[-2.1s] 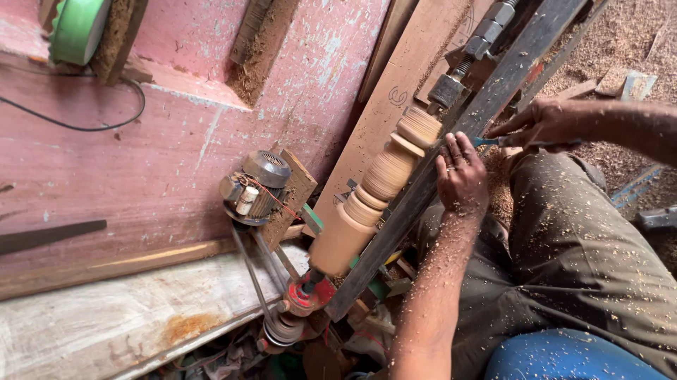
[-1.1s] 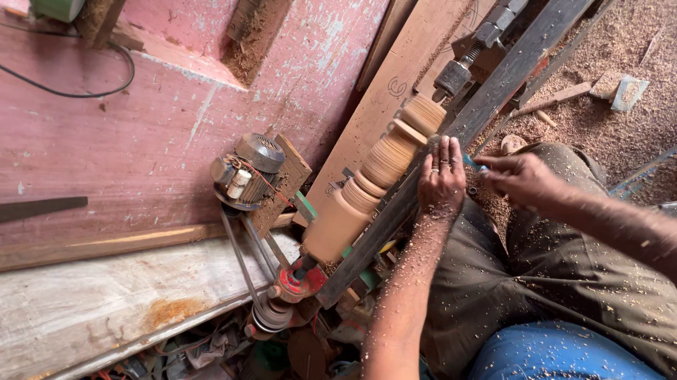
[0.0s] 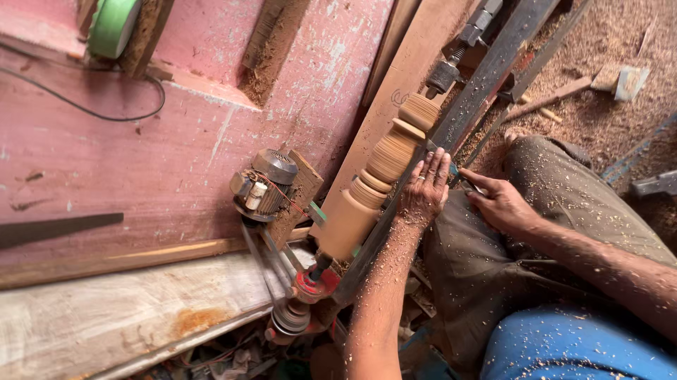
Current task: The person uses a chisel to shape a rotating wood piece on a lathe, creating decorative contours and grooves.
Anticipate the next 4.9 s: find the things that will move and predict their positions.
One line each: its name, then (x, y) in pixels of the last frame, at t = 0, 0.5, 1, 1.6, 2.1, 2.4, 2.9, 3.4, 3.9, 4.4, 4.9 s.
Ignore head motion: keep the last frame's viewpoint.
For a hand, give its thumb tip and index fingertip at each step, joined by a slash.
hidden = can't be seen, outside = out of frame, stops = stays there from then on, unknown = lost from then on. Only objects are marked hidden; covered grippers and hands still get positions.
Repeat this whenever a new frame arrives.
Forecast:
chisel with blue-green handle: (461, 176) (461, 159) (450, 132) (435, 186) (433, 189) (424, 203) (419, 210) (416, 212) (420, 224) (426, 219) (432, 205)
left hand: (444, 181)/(445, 154) (434, 168)/(442, 142) (426, 151)/(429, 127) (419, 191)/(419, 173) (418, 187)/(416, 173) (415, 196)/(411, 180) (412, 199)/(406, 181) (404, 211)/(403, 190) (411, 216)/(410, 196) (411, 215)/(413, 196) (414, 209)/(415, 189)
right hand: (467, 197)/(462, 172) (469, 177)/(461, 162) (477, 139)/(455, 132) (452, 199)/(432, 181) (443, 199)/(432, 186) (429, 217)/(418, 196) (418, 220)/(410, 198) (421, 227)/(414, 203) (417, 233)/(413, 208) (428, 231)/(422, 207) (435, 216)/(427, 198)

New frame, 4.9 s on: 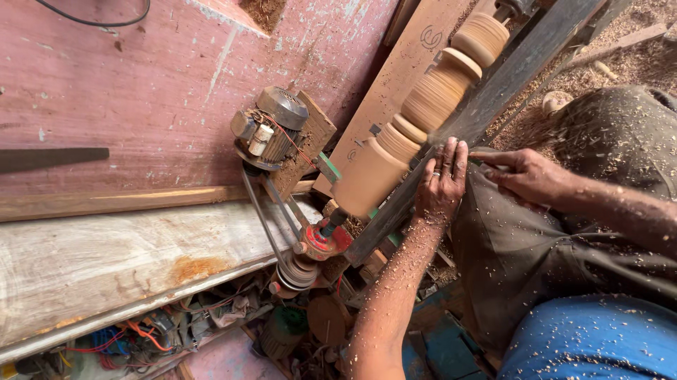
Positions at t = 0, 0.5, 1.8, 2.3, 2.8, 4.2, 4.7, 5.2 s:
chisel with blue-green handle: (478, 163) (489, 142) (481, 162) (468, 177) (492, 129) (489, 135) (480, 153) (470, 165)
left hand: (454, 167)/(460, 143) (455, 158)/(468, 133) (455, 164)/(461, 142) (455, 158)/(453, 146) (464, 148)/(473, 121) (469, 143)/(472, 124) (467, 149)/(467, 131) (460, 153)/(461, 135)
right hand: (481, 175)/(471, 154) (511, 152)/(494, 143) (486, 175)/(474, 154) (471, 190)/(466, 161) (524, 127)/(494, 113) (505, 141)/(492, 126) (490, 169)/(482, 143) (475, 182)/(468, 154)

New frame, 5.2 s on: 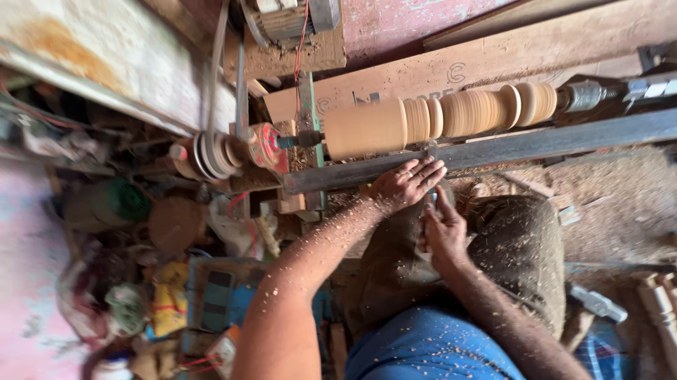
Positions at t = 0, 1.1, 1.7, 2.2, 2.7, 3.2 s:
chisel with blue-green handle: (432, 194) (468, 162) (458, 183) (455, 169) (455, 204) outside
left hand: (430, 180)/(445, 167) (439, 159)/(459, 142) (428, 179)/(454, 164) (417, 162)/(442, 157) (421, 213)/(427, 197) (460, 257)/(468, 238)
right hand: (428, 210)/(437, 185) (482, 175)/(471, 161) (466, 200)/(460, 175) (467, 185)/(459, 168) (468, 225)/(467, 200) outside

